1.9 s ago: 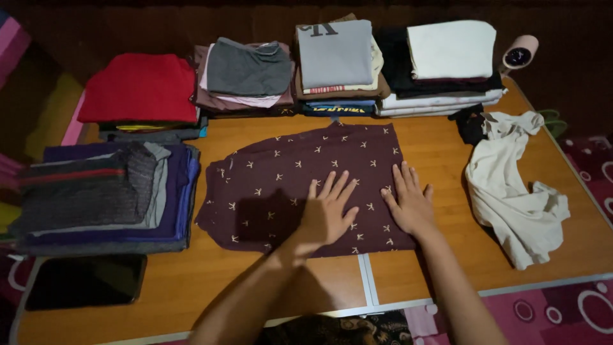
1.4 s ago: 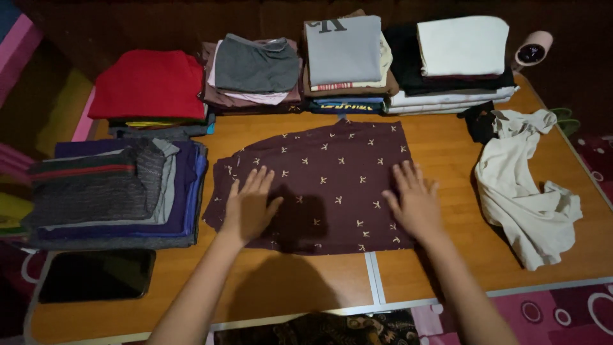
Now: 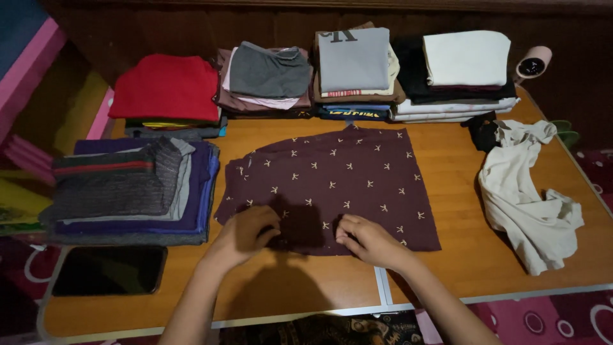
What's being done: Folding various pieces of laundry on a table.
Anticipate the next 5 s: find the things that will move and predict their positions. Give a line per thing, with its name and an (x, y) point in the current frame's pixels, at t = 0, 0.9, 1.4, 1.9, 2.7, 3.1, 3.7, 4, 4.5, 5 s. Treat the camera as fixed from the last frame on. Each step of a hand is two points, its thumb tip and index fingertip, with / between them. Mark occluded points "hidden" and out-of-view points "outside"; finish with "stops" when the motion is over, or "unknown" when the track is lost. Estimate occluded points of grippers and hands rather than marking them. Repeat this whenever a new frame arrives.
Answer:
left hand: (273, 235)/(274, 229) (307, 215)/(288, 177) (313, 177)/(303, 151) (302, 158)/(293, 137) (297, 157)/(284, 136) (295, 160)/(283, 138) (294, 160)/(282, 139) (294, 159)/(282, 139) (364, 203)/(360, 174) (314, 184)/(300, 157)
right hand: (338, 241)/(344, 238) (330, 198)/(334, 168) (343, 163)/(353, 139) (375, 148)/(387, 127) (379, 146)/(392, 126) (299, 171)/(301, 145) (324, 176)/(329, 152) (343, 177)/(348, 149) (375, 165)/(387, 141) (358, 171)/(372, 144)

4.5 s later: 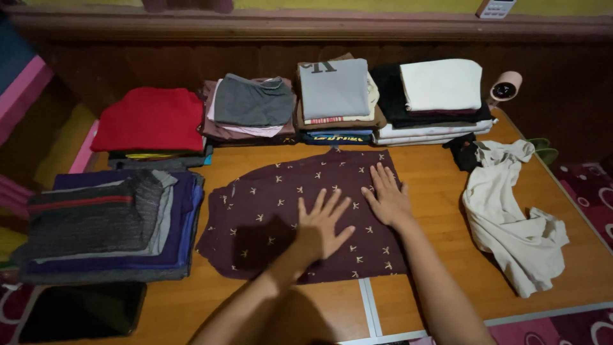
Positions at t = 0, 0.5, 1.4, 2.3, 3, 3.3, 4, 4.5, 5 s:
left hand: (352, 228)/(347, 199) (302, 211)/(287, 184) (300, 209)/(286, 182) (297, 209)/(277, 182) (345, 188)/(336, 165) (280, 183)/(267, 163) (280, 185)/(267, 164) (275, 185)/(268, 164) (282, 189)/(267, 165)
right hand: (363, 189)/(374, 165) (345, 196)/(358, 169) (312, 237)/(320, 205) (321, 195)/(324, 170) (362, 181)/(370, 157) (360, 180)/(369, 156) (329, 170)/(334, 148) (294, 212)/(296, 180) (342, 192)/(350, 166)

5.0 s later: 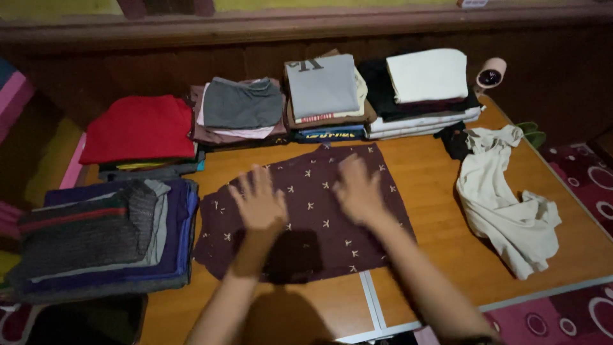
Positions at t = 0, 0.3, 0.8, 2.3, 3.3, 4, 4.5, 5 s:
left hand: (277, 188)/(259, 166) (291, 227)/(281, 201) (266, 225)/(249, 201) (283, 280)/(295, 245) (298, 229)/(287, 206) (293, 203)/(283, 178) (265, 207)/(249, 184) (263, 210)/(248, 186)
right hand: (336, 187)/(343, 161) (324, 236)/(324, 201) (313, 225)/(322, 193) (360, 256)/(337, 235) (306, 243)/(305, 215) (317, 207)/(326, 180) (363, 185)/(374, 161) (277, 209)/(276, 181)

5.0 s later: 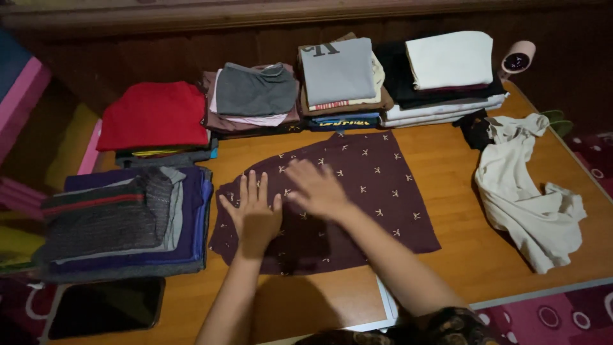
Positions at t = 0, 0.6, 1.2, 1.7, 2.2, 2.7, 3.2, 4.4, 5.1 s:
maroon shorts with bow print: (325, 205) (334, 204) (313, 227) (315, 230) (331, 229) (324, 217) (324, 217) (325, 214) (324, 193)
left hand: (276, 197)/(261, 174) (332, 215)/(312, 190) (273, 205)/(268, 163) (315, 234)/(305, 201) (328, 233)/(330, 201) (308, 194)/(300, 169) (307, 230)/(299, 200) (261, 277)/(290, 247) (269, 230)/(268, 232)
right hand: (291, 197)/(289, 168) (389, 169)/(400, 146) (375, 247)/(404, 252) (330, 210)/(329, 179) (355, 225)/(365, 196) (317, 194)/(313, 167) (317, 236)/(316, 202) (404, 245)/(367, 219) (394, 209)/(390, 209)

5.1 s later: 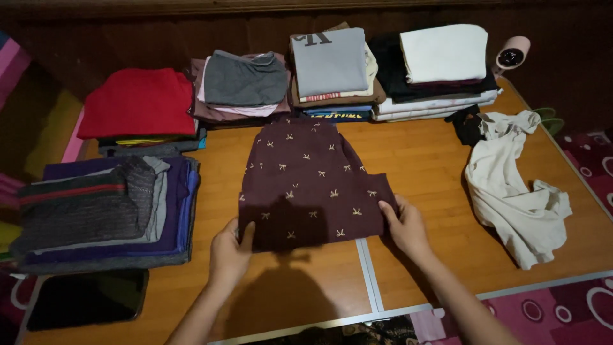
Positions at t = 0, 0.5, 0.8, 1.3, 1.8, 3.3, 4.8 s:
maroon shorts with bow print: (310, 186) (311, 186) (311, 186) (311, 186) (311, 186) (311, 186) (317, 208)
left hand: (254, 222)/(253, 224) (297, 212)/(291, 192) (289, 213)/(281, 188) (284, 211)/(276, 186) (282, 210)/(270, 185) (286, 211)/(281, 187) (324, 233)/(320, 202)
right hand: (381, 204)/(377, 204) (310, 210)/(315, 185) (323, 216)/(331, 182) (290, 214)/(301, 179) (339, 201)/(354, 172) (326, 197)/(350, 168) (341, 220)/(351, 188)

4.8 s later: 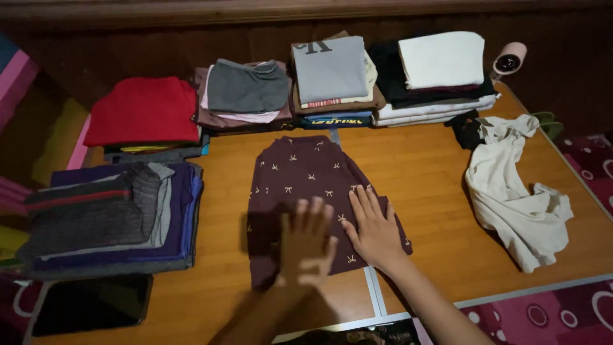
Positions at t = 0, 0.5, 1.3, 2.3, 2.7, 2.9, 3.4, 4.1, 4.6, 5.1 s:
maroon shorts with bow print: (320, 212) (316, 196) stops
left hand: (327, 237)/(323, 205) (293, 230)/(287, 203) (298, 224)/(292, 199) (292, 202)/(286, 180) (295, 198)/(288, 174) (293, 198)/(287, 175) (291, 195)/(285, 170) (287, 195)/(281, 171) (291, 197)/(286, 175) (293, 197)/(288, 176)
right hand: (344, 223)/(353, 192) (343, 219)/(353, 189) (332, 218)/(342, 188) (334, 203)/(343, 175) (309, 210)/(316, 180) (311, 208)/(317, 179) (319, 197)/(332, 167) (329, 197)/(341, 168) (333, 198)/(344, 170) (336, 199)/(346, 171)

